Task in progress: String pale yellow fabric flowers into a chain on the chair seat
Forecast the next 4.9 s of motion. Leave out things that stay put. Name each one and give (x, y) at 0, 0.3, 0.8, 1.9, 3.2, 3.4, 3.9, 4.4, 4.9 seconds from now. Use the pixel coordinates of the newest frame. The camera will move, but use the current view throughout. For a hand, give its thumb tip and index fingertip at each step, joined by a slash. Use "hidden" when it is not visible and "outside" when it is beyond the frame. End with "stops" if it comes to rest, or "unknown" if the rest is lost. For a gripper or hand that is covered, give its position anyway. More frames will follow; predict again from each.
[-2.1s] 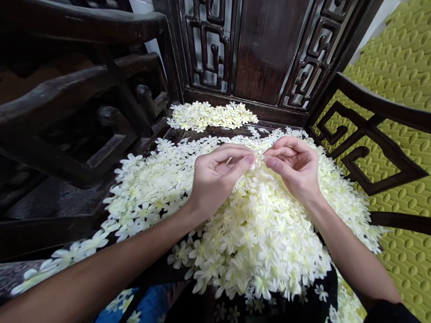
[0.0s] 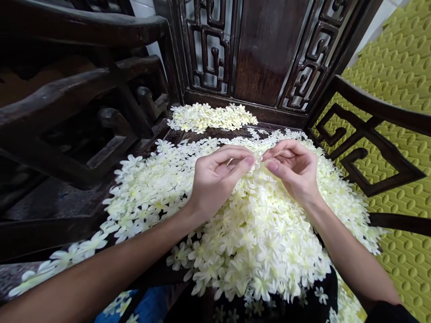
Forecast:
left hand: (255, 160)/(256, 162) (255, 160)/(257, 162) (255, 161)/(256, 162) (255, 161)/(257, 163) (256, 161)/(256, 164) (253, 159)/(253, 161) (256, 161)/(256, 163) (236, 153)/(235, 185) (246, 163)/(242, 201)
right hand: (265, 171)/(273, 153) (265, 170)/(274, 152) (263, 169)/(273, 151) (263, 169)/(273, 152) (269, 165)/(278, 146) (286, 155)/(291, 143) (264, 170)/(276, 150) (306, 136)/(305, 141) (235, 118)/(238, 116)

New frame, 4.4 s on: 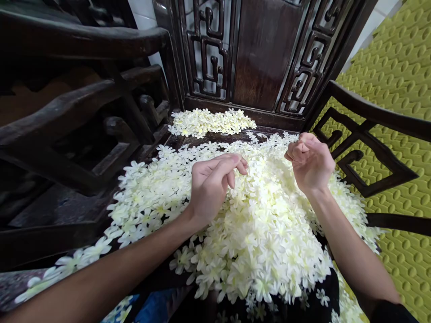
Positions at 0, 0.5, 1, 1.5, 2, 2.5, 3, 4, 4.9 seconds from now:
small stack of pale yellow fabric flowers: hidden (241, 127) (238, 127) (252, 144) (272, 168) (256, 170) (263, 163) (250, 165) (251, 166)
left hand: (238, 159)/(237, 189) (247, 168)/(244, 205) (233, 150)/(224, 138) (254, 162)/(247, 148) (266, 184)/(277, 160) (263, 178)/(269, 165) (269, 182)/(261, 157) (250, 160)/(249, 159) (251, 162)/(250, 159)
right hand: (304, 141)/(303, 146) (235, 123)/(238, 121) (233, 135)/(238, 126) (254, 175)/(251, 146) (272, 172)/(260, 171) (287, 147)/(260, 169) (263, 176)/(265, 159) (256, 177)/(263, 163) (256, 175)/(263, 163)

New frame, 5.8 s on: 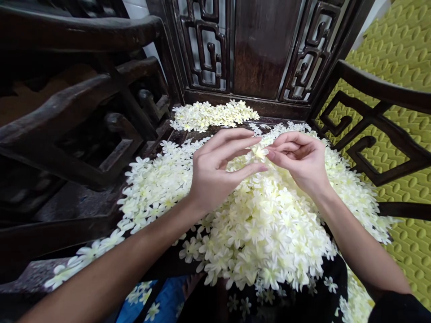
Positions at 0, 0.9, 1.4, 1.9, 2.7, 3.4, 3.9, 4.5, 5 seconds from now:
left hand: (266, 167)/(264, 143) (258, 166)/(263, 147) (262, 168)/(262, 151) (263, 170)/(264, 150) (265, 170)/(264, 149) (257, 153)/(258, 148) (250, 150)/(249, 147) (257, 151)/(257, 149) (257, 152)/(258, 151)
right hand: (267, 159)/(273, 145) (289, 142)/(290, 135) (264, 168)/(270, 151) (264, 169)/(270, 150) (264, 170)/(269, 149) (267, 162)/(275, 148) (278, 158)/(284, 147) (263, 165)/(272, 151) (265, 160)/(273, 148)

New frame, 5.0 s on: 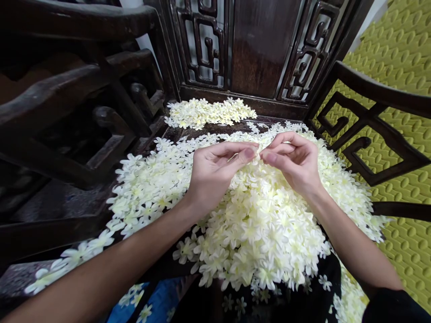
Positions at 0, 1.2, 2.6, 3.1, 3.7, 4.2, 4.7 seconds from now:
small stack of pale yellow fabric flowers: (258, 154) (260, 155) (246, 142) stops
left hand: (255, 150)/(256, 150) (258, 152)/(258, 152) (242, 141)/(244, 139) stops
right hand: (263, 159)/(271, 147) (266, 157)/(271, 146) (259, 163)/(264, 153) (267, 146)/(269, 145) (263, 157)/(267, 145) (264, 146)/(262, 148) (262, 164)/(264, 153)

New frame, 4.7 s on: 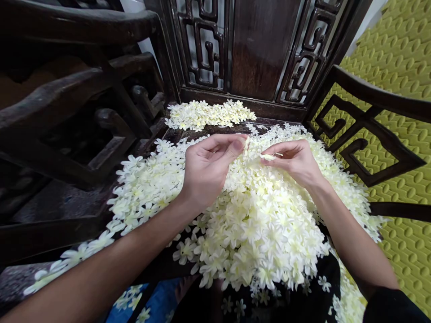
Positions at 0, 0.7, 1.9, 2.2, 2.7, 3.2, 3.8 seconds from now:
small stack of pale yellow fabric flowers: (247, 143) (250, 145) (256, 155) (257, 156) (250, 147) (257, 153) (258, 155)
left hand: (243, 143)/(244, 141) (247, 144)/(247, 143) (253, 152)/(254, 152) (254, 152)/(255, 152) (249, 148)/(250, 148) (254, 150)/(254, 152) (254, 151)/(255, 152)
right hand: (261, 165)/(263, 154) (282, 134)/(283, 165) (261, 165)/(271, 159) (261, 167)/(270, 158) (259, 188)/(261, 167) (264, 164)/(280, 158) (264, 166)/(278, 158)

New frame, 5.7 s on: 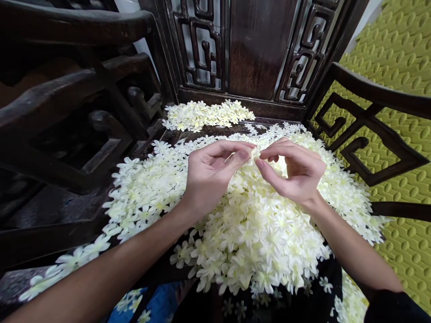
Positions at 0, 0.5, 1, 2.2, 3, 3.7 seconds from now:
right hand: (259, 166)/(260, 158) (258, 168)/(258, 160) (257, 170)/(257, 166) (259, 166)/(260, 159) (258, 169)/(254, 169) (259, 164)/(259, 158)

